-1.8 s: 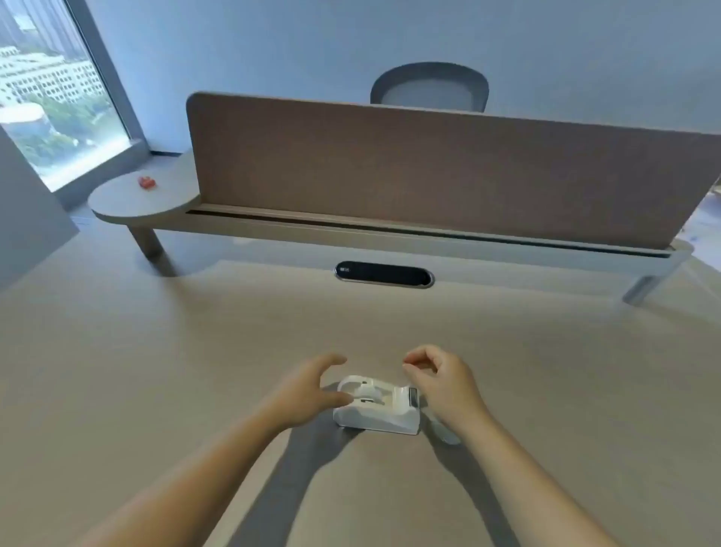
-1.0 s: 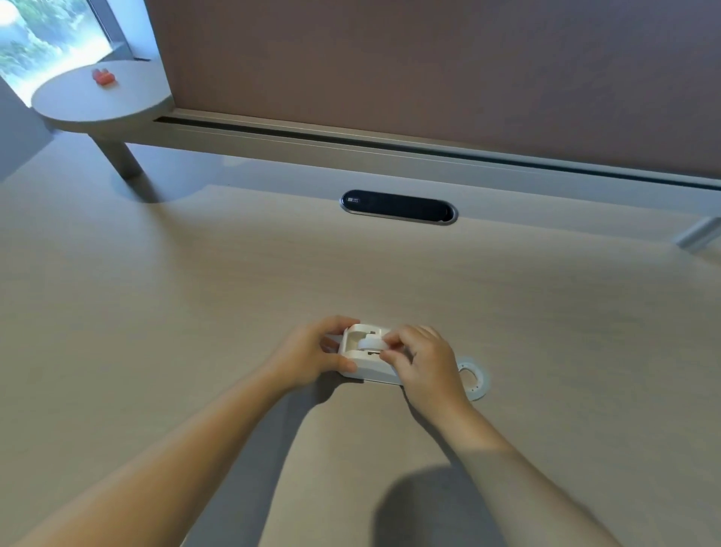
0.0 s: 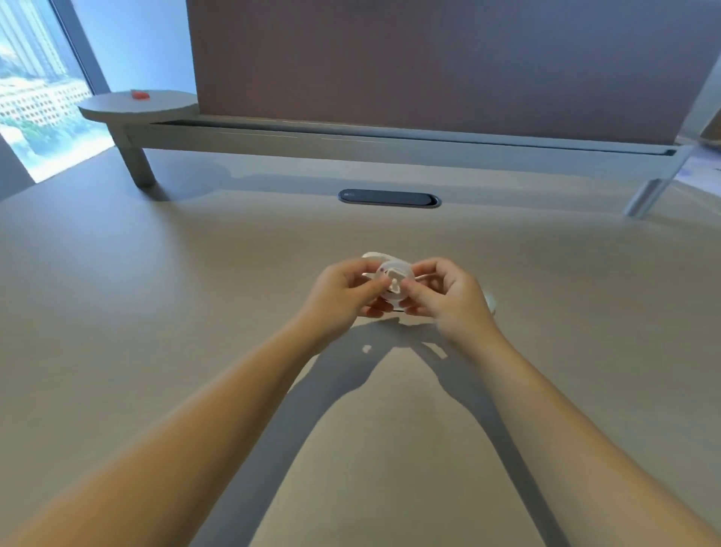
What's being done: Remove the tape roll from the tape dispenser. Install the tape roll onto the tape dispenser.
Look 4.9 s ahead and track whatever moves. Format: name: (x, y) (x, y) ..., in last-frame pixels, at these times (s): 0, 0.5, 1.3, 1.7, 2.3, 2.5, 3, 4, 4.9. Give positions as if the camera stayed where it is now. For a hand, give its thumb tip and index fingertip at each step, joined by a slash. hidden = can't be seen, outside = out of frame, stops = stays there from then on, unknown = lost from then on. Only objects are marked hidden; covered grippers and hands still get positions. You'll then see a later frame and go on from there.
white empty tape roll ring: (394, 281) (415, 313) (470, 353) stops
translucent tape roll: (488, 301) (488, 301) (488, 301) (473, 302) (435, 301) (416, 303) (408, 308) (412, 310) (414, 313)
small white plastic spindle hub: (394, 284) (415, 314) (438, 313) (438, 314) (408, 309) (416, 305) (408, 310) (412, 312) (414, 314)
left hand: (392, 274)/(403, 276) (417, 304)/(419, 300) (435, 304)/(443, 301) (435, 302)/(444, 305) (408, 291)/(423, 296) (394, 285)/(415, 296) (400, 299)/(417, 300) (409, 306)/(420, 304) (416, 320)/(423, 306)
right hand: (396, 275)/(404, 275) (413, 299)/(416, 304) (461, 329)/(464, 331) (465, 312)/(466, 294) (410, 319)/(434, 266) (387, 318)/(415, 276) (377, 325)/(405, 281) (405, 298)/(407, 303) (403, 301)/(402, 307)

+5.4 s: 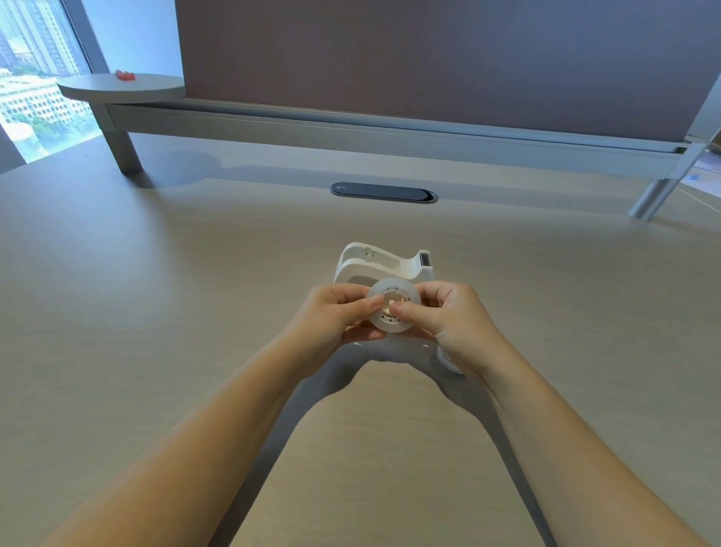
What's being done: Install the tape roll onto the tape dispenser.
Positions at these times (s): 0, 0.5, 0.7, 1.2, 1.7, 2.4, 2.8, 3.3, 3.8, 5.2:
translucent tape roll: (393, 305) (388, 305) (390, 298) (392, 297) (383, 271) (380, 242) (370, 250) (371, 254) stops
small white plastic spindle hub: (392, 306) (389, 307) (389, 300) (390, 300) (383, 278) (379, 249) (368, 258) (370, 262) stops
left hand: (386, 296)/(402, 303) (381, 292)/(394, 299) (383, 288)/(394, 293) (379, 289)/(393, 289) (379, 263)/(388, 254) (366, 232)/(372, 228) (357, 241)/(365, 239) (360, 243)/(367, 248) (371, 241)/(366, 241) (373, 257)/(373, 243)
right hand: (383, 305)/(383, 305) (379, 306)/(376, 300) (386, 294)/(387, 291) (390, 292)/(386, 292) (379, 273)/(385, 249) (381, 245)/(389, 236) (373, 250)/(376, 246) (384, 246)/(377, 245) (389, 240)/(380, 234) (380, 241)/(405, 250)

